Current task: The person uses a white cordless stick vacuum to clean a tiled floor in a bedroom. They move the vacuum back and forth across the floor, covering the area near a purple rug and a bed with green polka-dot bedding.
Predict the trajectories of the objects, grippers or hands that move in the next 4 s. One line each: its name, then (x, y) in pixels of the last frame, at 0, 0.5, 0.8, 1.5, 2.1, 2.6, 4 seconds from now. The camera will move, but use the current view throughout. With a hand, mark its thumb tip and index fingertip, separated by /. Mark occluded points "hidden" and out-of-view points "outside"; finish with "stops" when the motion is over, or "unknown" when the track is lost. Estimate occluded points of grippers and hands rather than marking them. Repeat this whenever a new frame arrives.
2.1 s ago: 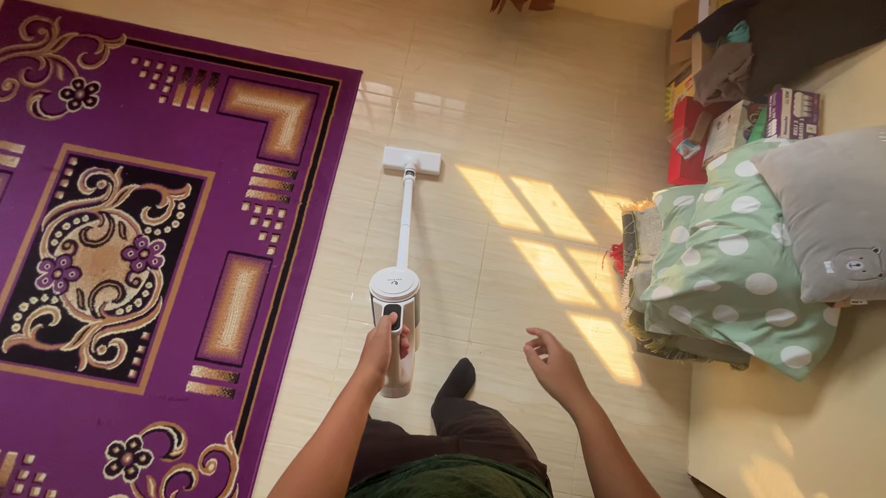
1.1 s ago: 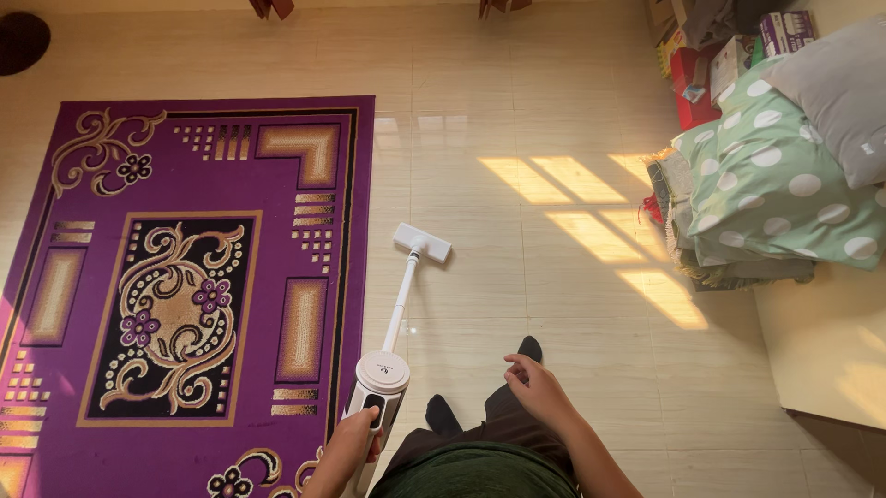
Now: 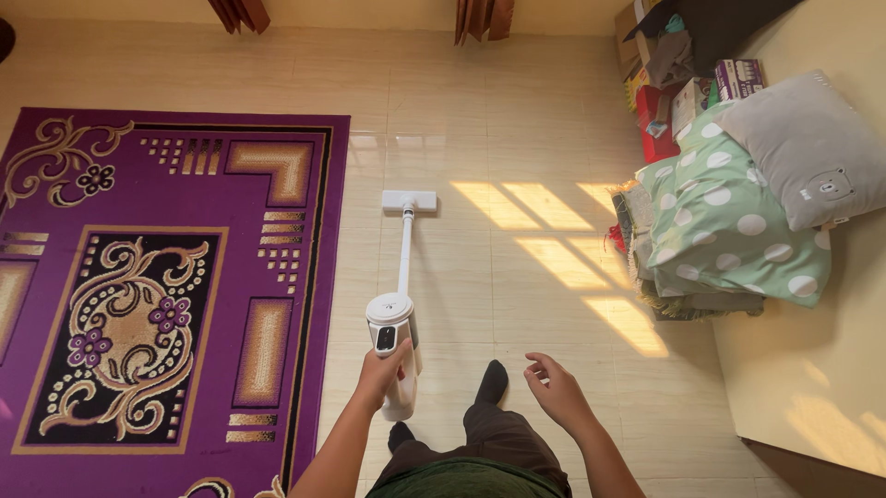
white cordless stick vacuum: (390, 306) (342, 389) (346, 380) (437, 241) (522, 231) (536, 240) (439, 191)
left hand: (409, 341)/(401, 360) (348, 447)/(338, 450) (352, 434)/(339, 436) (455, 276)/(450, 286) (548, 261)/(550, 272) (579, 274)/(572, 273) (376, 236)/(376, 239)
right hand: (528, 372)/(528, 358) (473, 403)/(472, 387) (455, 395)/(454, 380) (531, 333)/(528, 322) (556, 306)/(561, 275) (555, 300)/(562, 272) (460, 237)/(456, 208)

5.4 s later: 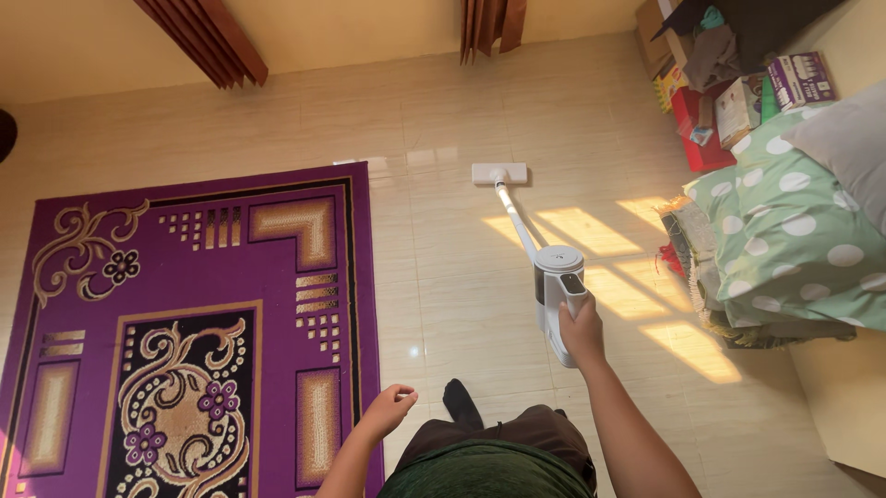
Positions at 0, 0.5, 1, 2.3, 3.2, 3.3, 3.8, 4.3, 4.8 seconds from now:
white cordless stick vacuum: (556, 259) (563, 321) (640, 424) (607, 306) (693, 443) (695, 439) (644, 385) (540, 333) (495, 363)
left hand: (417, 395)/(412, 392) (432, 409)/(426, 407) (500, 420)/(488, 408) (481, 450)/(470, 447) (540, 436)/(526, 427) (544, 440)/(532, 432) (503, 456)/(492, 450) (514, 428)/(506, 425) (535, 410)/(536, 404)
right hand: (563, 304)/(579, 289) (573, 374)/(583, 360) outside/(678, 480) (610, 352)/(622, 340) outside/(737, 478) outside/(744, 479) (697, 433)/(675, 408) (581, 381)/(575, 354) (537, 444)/(517, 412)

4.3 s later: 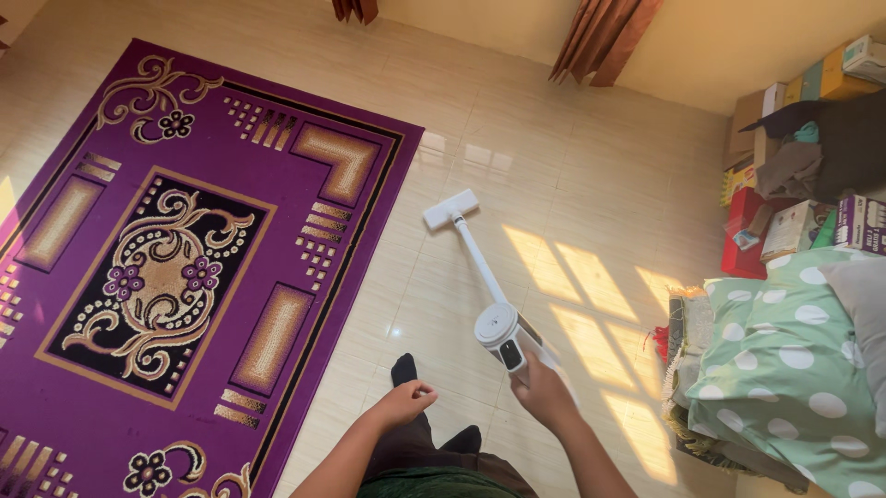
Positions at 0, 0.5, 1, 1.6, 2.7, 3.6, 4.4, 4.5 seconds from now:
white cordless stick vacuum: (497, 321) (442, 324) (417, 362) (383, 361) (352, 262) (368, 231) (456, 184) (446, 195)
left hand: (435, 396)/(430, 393) (457, 378)/(462, 378) (428, 417)/(426, 425) (379, 420)/(368, 424) (339, 307)/(333, 310) (365, 273)/(358, 285) (458, 223)/(447, 228) (446, 235)/(437, 239)
right hand: (513, 379)/(520, 355) (444, 410)/(441, 376) (469, 465)/(459, 433) (511, 428)/(507, 407) (425, 376)/(433, 355) (448, 310)/(449, 296) (530, 291)/(529, 281) (522, 298)/(521, 288)

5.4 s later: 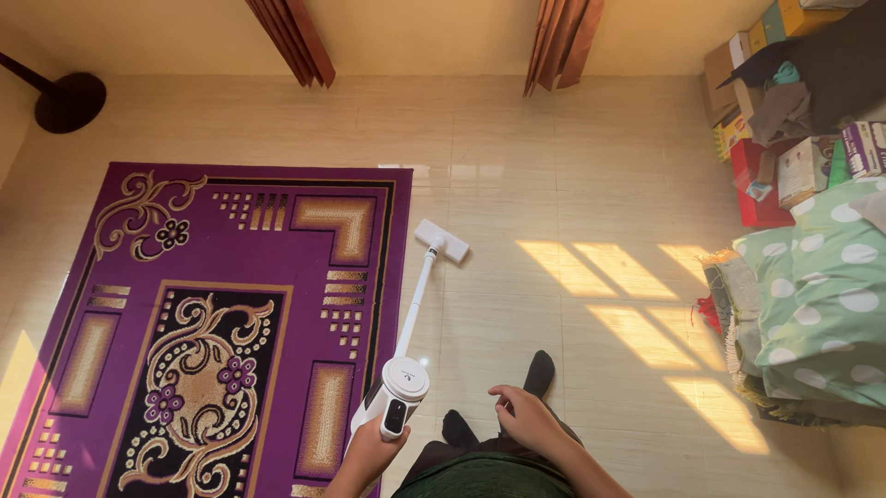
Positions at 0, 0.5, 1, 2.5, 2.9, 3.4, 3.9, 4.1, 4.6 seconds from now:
white cordless stick vacuum: (404, 375) (436, 323) (489, 241) (384, 392) (410, 345) (501, 281) (533, 295) (548, 319) (585, 387)
left hand: (409, 430)/(401, 424) (438, 371)/(430, 371) (493, 283)/(487, 286) (381, 447)/(373, 441) (418, 395)/(411, 403) (528, 322)/(524, 326) (542, 348)/(542, 345) (495, 365)/(492, 360) (461, 405)/(459, 398)
right hand: (498, 408)/(492, 392) (526, 384)/(520, 371) (574, 330)/(566, 321) (499, 403)/(494, 389) (486, 399)/(481, 385) (508, 355)/(521, 318) (544, 345)/(556, 327) (569, 370)/(577, 344) (622, 450)/(621, 414)

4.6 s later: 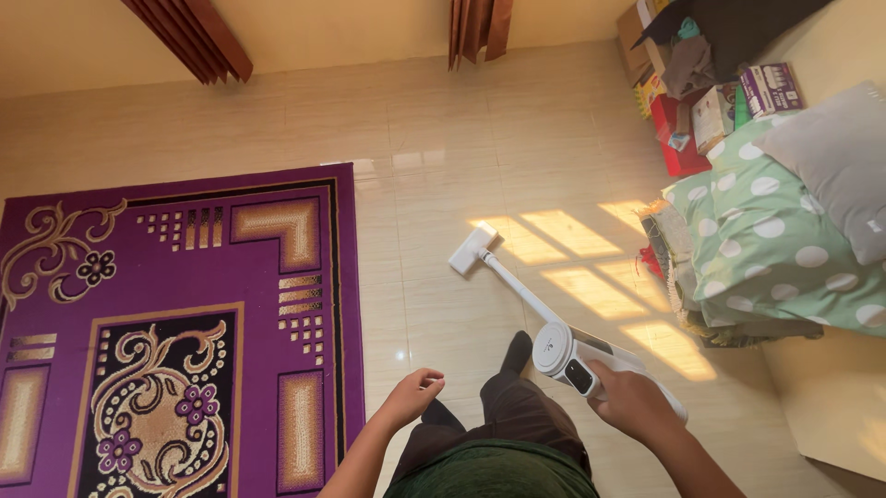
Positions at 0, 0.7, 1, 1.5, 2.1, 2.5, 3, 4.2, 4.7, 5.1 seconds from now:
white cordless stick vacuum: (554, 346) (607, 332) (598, 317) (617, 326) (671, 354) (652, 326) (577, 253) (533, 271) (519, 241) (520, 251)
left hand: (441, 383)/(439, 378) (536, 369)/(529, 364) (587, 344)/(570, 331) (628, 360)/(598, 341) (659, 358)/(653, 349) (605, 344)/(599, 339) (440, 346)/(436, 348) (394, 340)/(390, 340) (389, 348)/(385, 349) (384, 350)/(381, 351)
right hand: (593, 396)/(589, 365) (654, 372)/(632, 351) (642, 349)/(619, 333) (664, 360)/(651, 346) (724, 405)/(703, 373) (684, 372)/(686, 363) (588, 292)/(594, 288) (545, 315)/(555, 306) (521, 280)/(532, 275) (525, 291)/(535, 280)

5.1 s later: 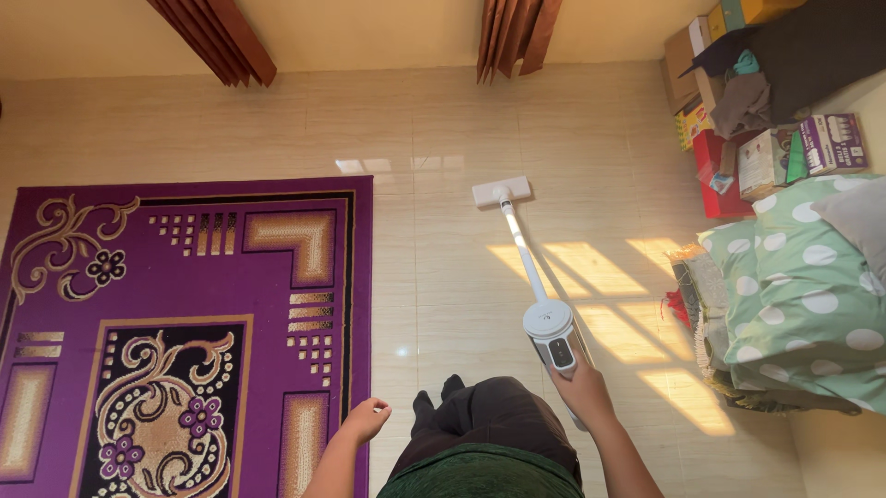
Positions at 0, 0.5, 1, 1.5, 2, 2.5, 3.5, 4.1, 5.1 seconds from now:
white cordless stick vacuum: (547, 318) (572, 356) (548, 324) (530, 318) (548, 302) (539, 252) (528, 279) (519, 213) (507, 228)
left hand: (393, 407)/(388, 405) (395, 403)/(391, 401) (406, 406)/(400, 404) (422, 397)/(418, 395) (554, 336)/(566, 349) (558, 278)/(573, 288) (532, 305)/(546, 328) (527, 238)/(534, 257) (513, 256)/(515, 276)
right hand: (550, 367)/(562, 351) (590, 417)/(597, 397) (574, 379)/(573, 356) (549, 373)/(551, 349) (578, 360)/(568, 324) (567, 309)/(565, 288) (647, 305)/(638, 291) (621, 275)/(613, 264) (623, 280)/(616, 269)

